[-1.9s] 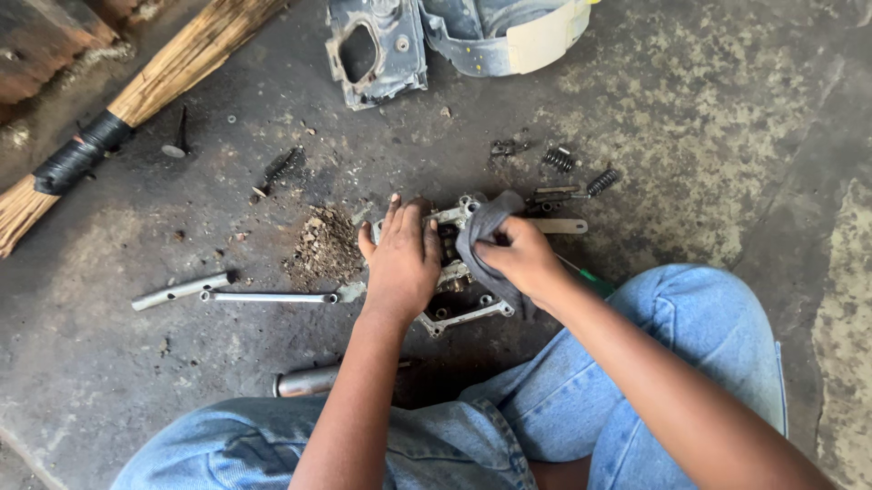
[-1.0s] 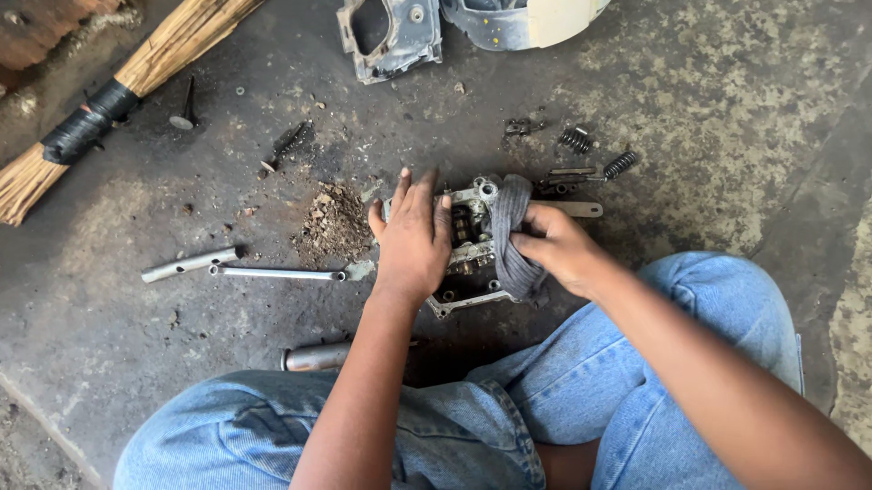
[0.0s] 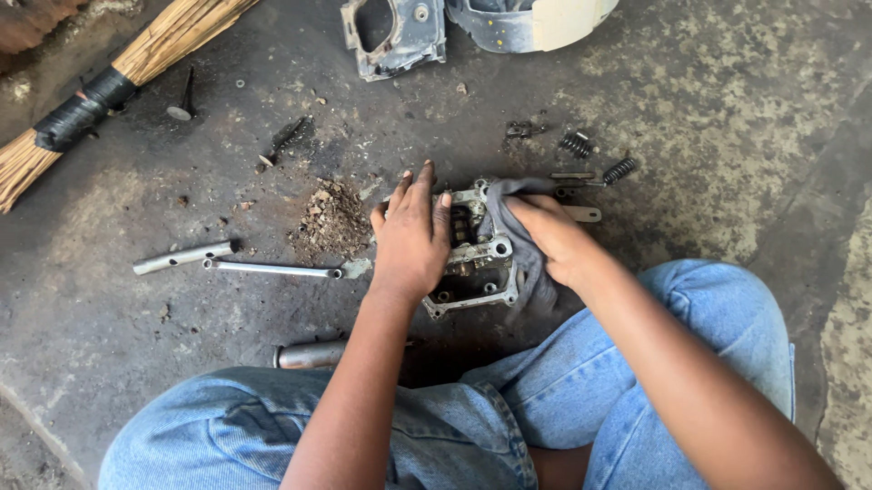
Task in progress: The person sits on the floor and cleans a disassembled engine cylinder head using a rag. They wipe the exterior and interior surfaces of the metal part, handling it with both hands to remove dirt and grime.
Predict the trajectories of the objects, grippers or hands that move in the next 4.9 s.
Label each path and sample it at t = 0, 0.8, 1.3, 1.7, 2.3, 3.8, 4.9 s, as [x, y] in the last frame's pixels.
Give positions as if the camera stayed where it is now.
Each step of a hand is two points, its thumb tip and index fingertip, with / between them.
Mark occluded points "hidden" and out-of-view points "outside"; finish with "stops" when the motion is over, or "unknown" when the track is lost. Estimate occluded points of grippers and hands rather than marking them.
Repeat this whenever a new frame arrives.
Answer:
grey cloth rag: [523, 242] [524, 230] [524, 218] [505, 207] [514, 208] [600, 166] [537, 199]
left hand: [445, 198]/[424, 163] [445, 198]/[425, 157] [440, 194]/[405, 148] [444, 195]/[403, 144] [447, 195]/[406, 145] [603, 262]/[617, 225] [435, 183]/[412, 160]
right hand: [509, 195]/[496, 205] [486, 192]/[488, 206] [495, 189]/[492, 188] [464, 202]/[477, 189] [461, 176]/[489, 169] [653, 135]/[615, 132] [518, 183]/[504, 180]

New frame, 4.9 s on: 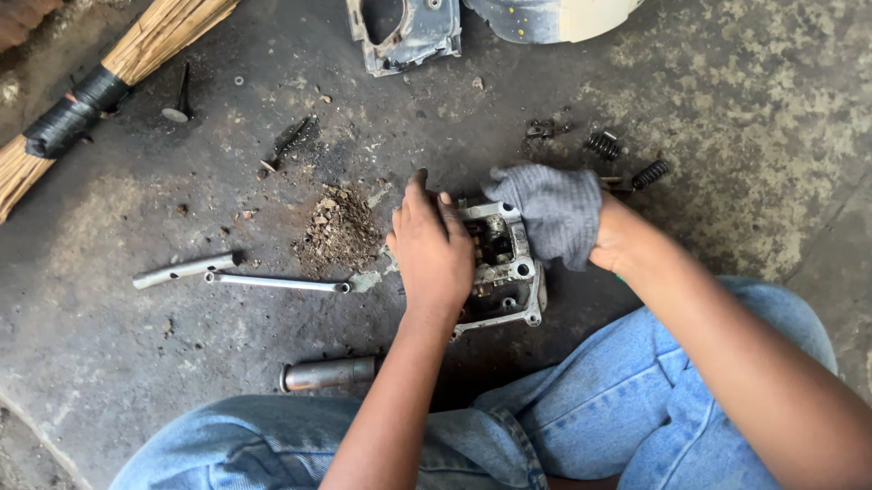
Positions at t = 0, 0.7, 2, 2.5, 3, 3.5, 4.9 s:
grey cloth rag: [555, 211] [547, 224] [535, 215] [528, 214] stops
right hand: [533, 193]/[518, 189] [539, 255]/[525, 235] [527, 198]/[514, 190] [511, 190]/[498, 185] [517, 192]/[503, 189] [533, 237]/[511, 202] [544, 165]/[548, 154]

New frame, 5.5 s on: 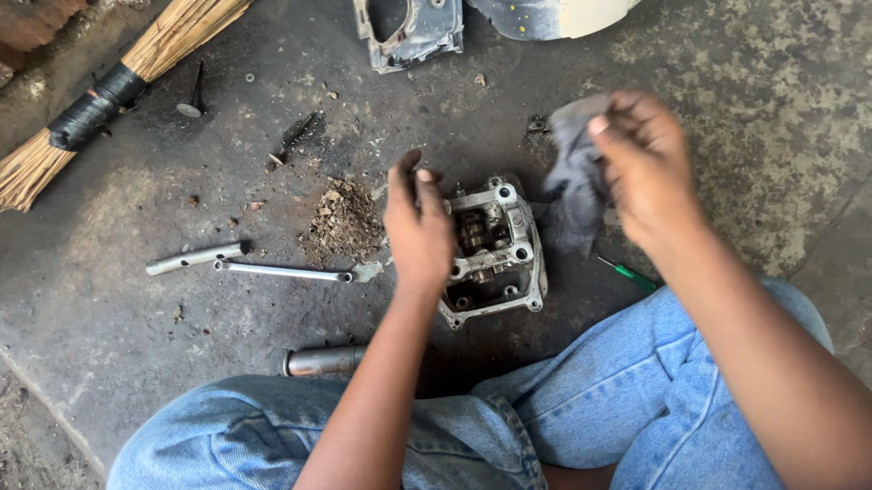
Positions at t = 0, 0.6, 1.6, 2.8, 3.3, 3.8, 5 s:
grey cloth rag: [578, 177] [493, 195] [572, 176] [493, 219] [629, 199] [549, 160] [488, 195]
metal engine cylinder head: [480, 255] [478, 256] [475, 248] [464, 243] stops
left hand: [423, 170]/[418, 153] [421, 174]/[428, 171] [417, 165]/[429, 160] [400, 113]/[425, 127] [560, 249]/[557, 219] [492, 302]/[496, 289] [351, 156]/[339, 160]
right hand: [595, 125]/[600, 110] [515, 216]/[499, 203] [620, 121]/[616, 111] [580, 261]/[538, 254] [698, 132]/[602, 134] [536, 205]/[540, 188] [484, 221]/[486, 215]

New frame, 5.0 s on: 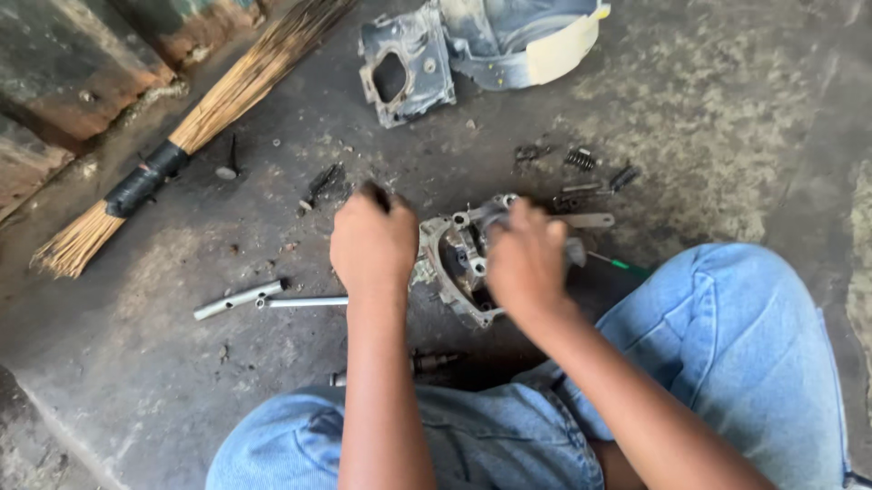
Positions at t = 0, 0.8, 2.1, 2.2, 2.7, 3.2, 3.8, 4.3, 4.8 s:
grey cloth rag: [501, 220] [472, 239] [488, 224] [482, 226] [486, 251] [504, 268] [534, 278] [497, 290] [494, 288]
metal engine cylinder head: [474, 261] [474, 261] [474, 261] [474, 261] [474, 261] [474, 261] [482, 264] [492, 261] [497, 259]
left hand: [398, 197]/[386, 204] [400, 199]/[387, 209] [404, 205]/[389, 216] [404, 203]/[390, 215] [405, 203]/[390, 214] [409, 207]/[392, 214] [485, 205]/[455, 184] [481, 192]/[458, 177] [463, 189]/[449, 184]
right hand: [501, 241]/[502, 237] [490, 257]/[479, 251] [496, 244]/[482, 233] [494, 244]/[490, 234] [513, 270]/[497, 267] [528, 292]/[528, 288] [517, 314]/[521, 298] [509, 319]/[516, 316] [514, 308]/[516, 296]

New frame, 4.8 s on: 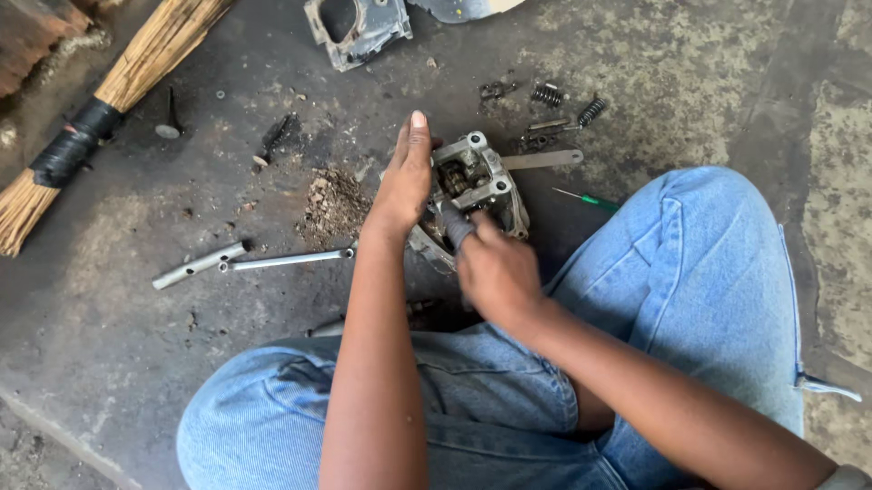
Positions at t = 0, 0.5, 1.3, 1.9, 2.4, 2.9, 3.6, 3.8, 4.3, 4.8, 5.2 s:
grey cloth rag: [458, 225] [459, 218] [530, 145] [524, 162] [510, 169] [496, 182] [484, 210] [493, 225] [484, 233] [490, 220] [492, 223]
metal engine cylinder head: [461, 197] [464, 193] [469, 181] [475, 178] [457, 197] [452, 200] [451, 191] [450, 189] [444, 194] stops
left hand: [417, 118]/[407, 121] [425, 122]/[411, 127] [471, 220]/[414, 132] [469, 218]/[427, 143] [445, 241]/[431, 142] [463, 248]/[432, 143] [454, 223]/[428, 146] [453, 219]/[426, 143] stops
right hand: [477, 242]/[479, 231] [476, 240]/[481, 241] [525, 121]/[511, 112] [518, 139]/[505, 137] [523, 168]/[510, 164] [518, 192]/[509, 191] [522, 222]/[489, 211] [511, 226]/[478, 221] [501, 245]/[480, 236] [514, 227]/[486, 213] [527, 226]/[492, 209]

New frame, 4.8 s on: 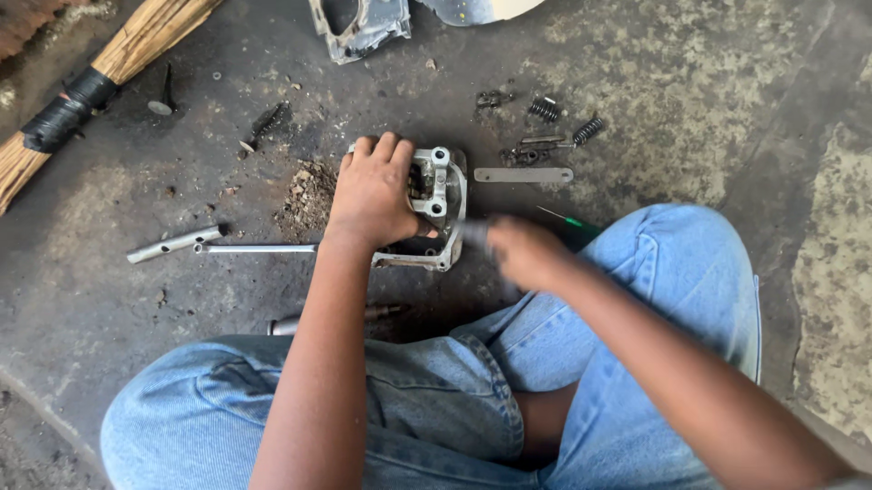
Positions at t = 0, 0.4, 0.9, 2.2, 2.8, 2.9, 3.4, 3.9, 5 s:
grey cloth rag: [477, 234] [479, 237] [485, 210] [571, 136] [564, 136] [566, 125] [581, 170] [535, 157] [483, 172]
metal engine cylinder head: [417, 207] [417, 210] [419, 214] [418, 207] [418, 205] [419, 209] [420, 203] [425, 197] [413, 181]
left hand: [428, 237]/[407, 153] [429, 235]/[409, 149] [427, 236]/[411, 157] [428, 237]/[411, 155] [429, 235]/[412, 151] [429, 236]/[412, 153] [436, 225]/[404, 155] [450, 181]/[365, 135] [443, 162]/[359, 124]
right hand: [501, 244]/[474, 226] [515, 244]/[481, 223] [490, 217]/[483, 207] [617, 119]/[601, 126] [611, 118]/[603, 114] [620, 114]/[614, 111] [613, 111]/[614, 111] [511, 189]/[499, 176] [500, 228]/[491, 227]

